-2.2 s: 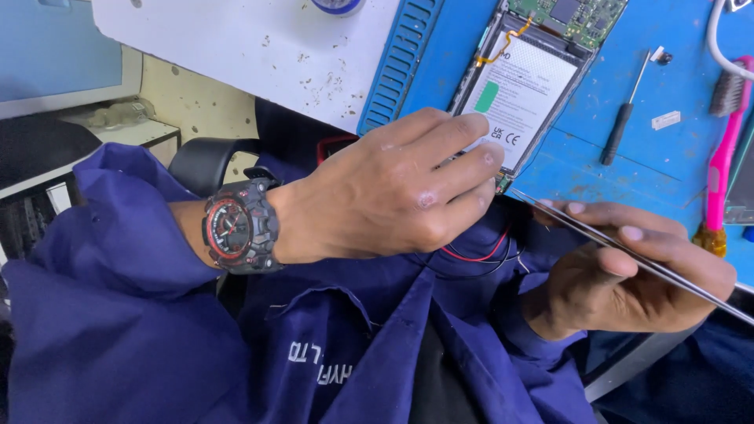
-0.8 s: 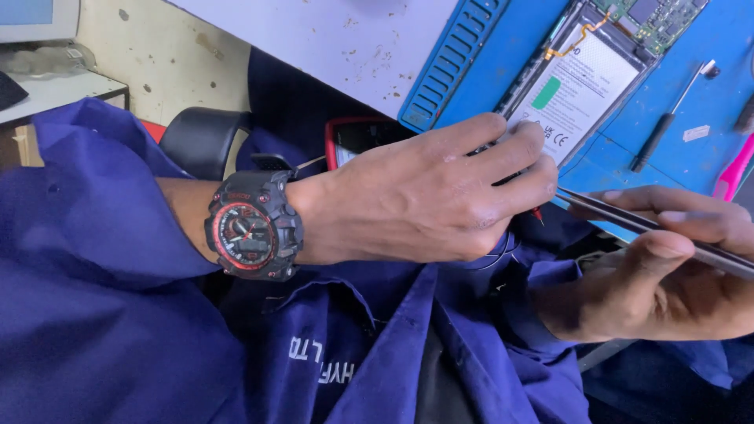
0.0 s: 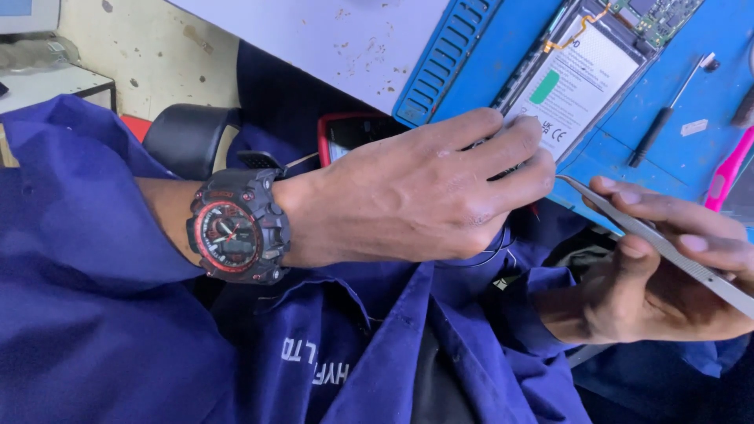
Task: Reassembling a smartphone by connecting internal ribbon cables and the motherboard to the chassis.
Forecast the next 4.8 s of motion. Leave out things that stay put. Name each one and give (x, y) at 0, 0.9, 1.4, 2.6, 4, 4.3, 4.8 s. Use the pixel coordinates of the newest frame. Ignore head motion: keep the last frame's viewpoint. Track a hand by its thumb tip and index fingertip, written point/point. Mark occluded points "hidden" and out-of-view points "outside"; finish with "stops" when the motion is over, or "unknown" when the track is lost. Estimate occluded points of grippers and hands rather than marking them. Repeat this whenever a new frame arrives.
curved metal tweezers: (672, 252) (664, 270) (662, 275) (675, 240) (650, 262) (649, 255) (659, 256)
left hand: (523, 175)/(508, 167) (526, 178)/(522, 159) (526, 174)/(522, 161) (526, 178)/(531, 159) (537, 182)/(546, 157) (532, 186)/(549, 156) (533, 188)/(547, 154)
right hand: (635, 236)/(694, 251) (633, 251)/(672, 268) (616, 246)/(658, 248) (644, 220)/(713, 226) (609, 229)/(636, 244) (616, 223)/(666, 217) (626, 243)/(654, 223)

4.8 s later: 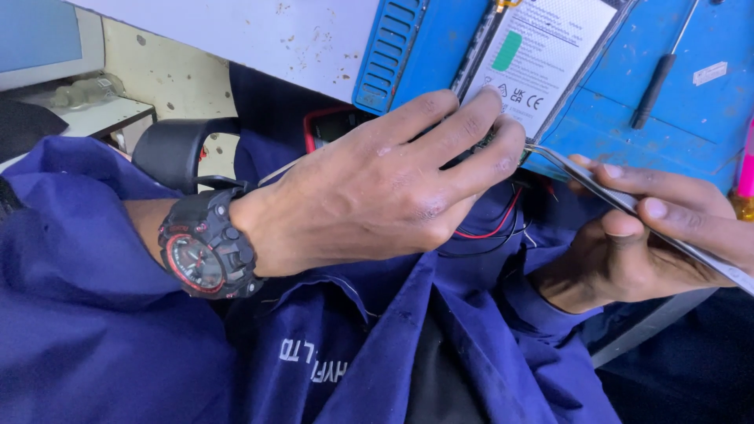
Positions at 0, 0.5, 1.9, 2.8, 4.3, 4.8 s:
curved metal tweezers: (659, 230) (657, 226) (649, 251) (646, 294) (572, 239) (575, 237)
left hand: (484, 165)/(503, 127) (490, 165)/(501, 130) (511, 132)/(478, 150) (596, 122)/(544, 156) (520, 123)/(551, 131) (565, 131)/(569, 128)
right hand: (618, 217)/(653, 192) (618, 223)/(709, 201) (634, 267)/(629, 225) (608, 267)/(579, 252) (552, 191)/(521, 162) (526, 202)/(526, 172)

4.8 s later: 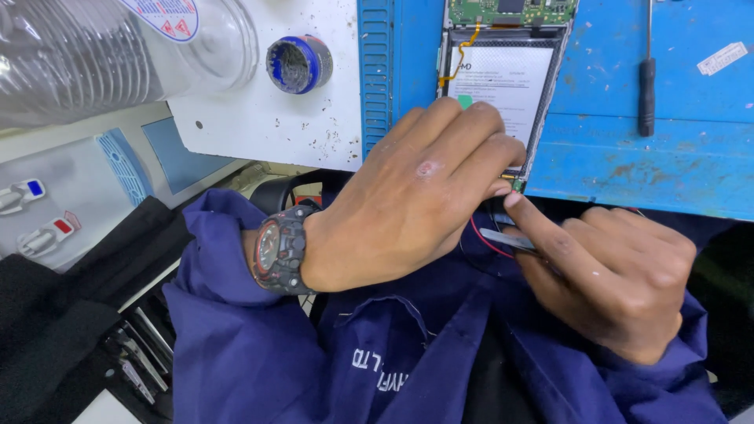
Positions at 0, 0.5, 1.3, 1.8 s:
curved metal tweezers: (575, 256) (676, 285) (609, 229) (610, 202)
left hand: (502, 166)/(504, 163) (455, 182)/(451, 197) (453, 195)/(449, 181) (445, 197)/(441, 185)
right hand: (519, 226)/(510, 199) (653, 306)/(699, 289) (586, 222)/(604, 215) (594, 194)/(612, 187)

